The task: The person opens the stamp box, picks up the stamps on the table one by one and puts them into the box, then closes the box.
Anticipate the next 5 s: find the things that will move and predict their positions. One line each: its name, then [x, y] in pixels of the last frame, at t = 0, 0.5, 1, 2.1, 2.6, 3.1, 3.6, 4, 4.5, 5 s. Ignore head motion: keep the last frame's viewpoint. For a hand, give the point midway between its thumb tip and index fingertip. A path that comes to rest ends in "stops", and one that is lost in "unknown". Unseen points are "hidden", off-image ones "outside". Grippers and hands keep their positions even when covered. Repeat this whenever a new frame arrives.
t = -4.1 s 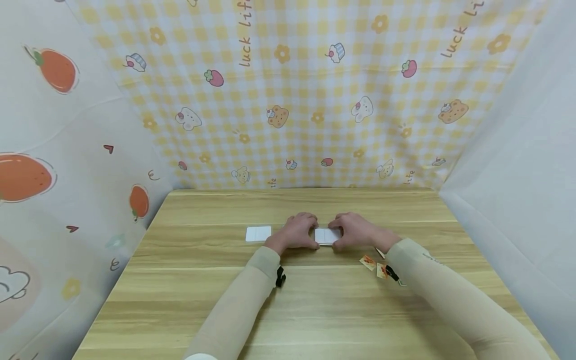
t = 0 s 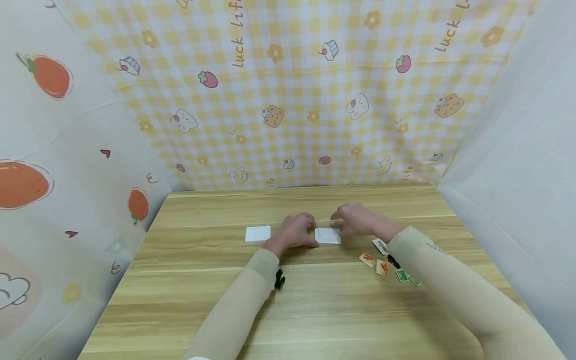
clear plastic box lid: [329, 227] [328, 212] [327, 212] [327, 211] hidden hidden hidden hidden hidden hidden
left hand: [315, 239] [315, 240] [316, 240] [316, 237] [300, 228] [286, 234] [285, 234] [286, 233] [283, 236] [283, 238]
right hand: [333, 228] [330, 211] [327, 213] [325, 209] [312, 206] [295, 224] [292, 235] stops

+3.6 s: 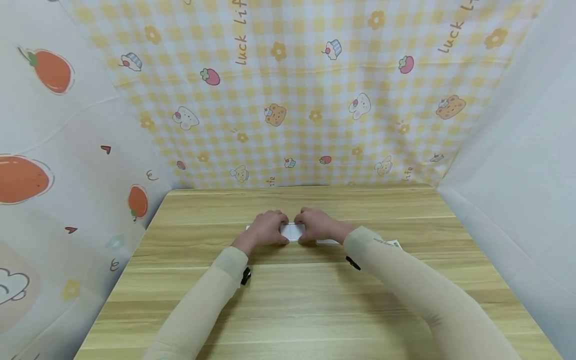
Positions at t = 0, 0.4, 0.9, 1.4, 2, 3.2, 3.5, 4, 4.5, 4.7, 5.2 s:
clear plastic box lid: [292, 231] [292, 231] [292, 231] [292, 233] [293, 229] [295, 205] [293, 208] stops
right hand: [293, 234] [293, 233] [293, 235] [292, 237] [299, 228] [298, 204] [295, 208] [294, 214] [294, 215] [293, 214] [297, 209]

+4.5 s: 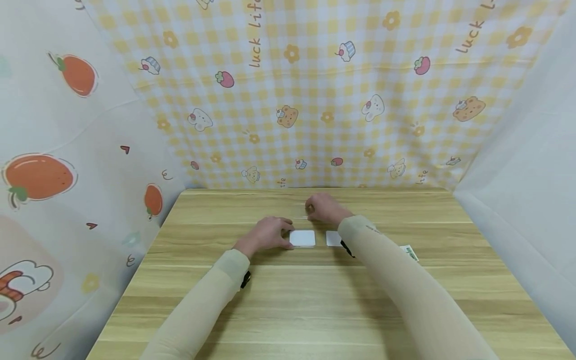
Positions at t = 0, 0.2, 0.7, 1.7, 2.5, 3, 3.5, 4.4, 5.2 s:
left hand: [291, 240] [291, 240] [289, 237] [263, 231] [258, 236] [258, 235] [258, 236] [255, 241] [255, 241]
right hand: [304, 216] [303, 216] [307, 210] [284, 219] [270, 234] [270, 235] [271, 236] [268, 239] [271, 241]

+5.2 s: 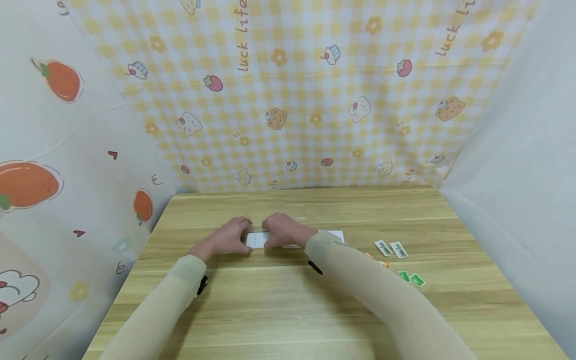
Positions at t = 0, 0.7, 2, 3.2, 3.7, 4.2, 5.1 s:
clear plastic box lid: [258, 238] [262, 221] [263, 212] stops
left hand: [247, 243] [247, 242] [247, 243] [248, 241] [254, 234] [270, 231] [302, 233]
right hand: [263, 242] [266, 230] [266, 213] [263, 213] [271, 213] [291, 220] [341, 238]

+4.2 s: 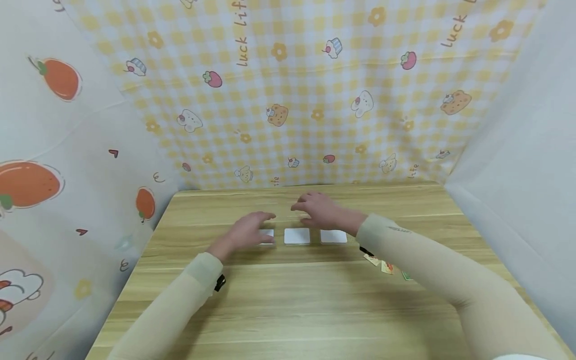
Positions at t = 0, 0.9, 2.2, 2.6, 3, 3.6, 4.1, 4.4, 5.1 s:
orange and cream stamp: [372, 259] [372, 259] [372, 257] [371, 256] [372, 258] [369, 251] [355, 239] [351, 234] [341, 235]
left hand: [272, 229] [304, 231] [321, 236] stops
right hand: [292, 218] [343, 236] [364, 256] [364, 258] [365, 262] [360, 252] [352, 236] [347, 230] [338, 232]

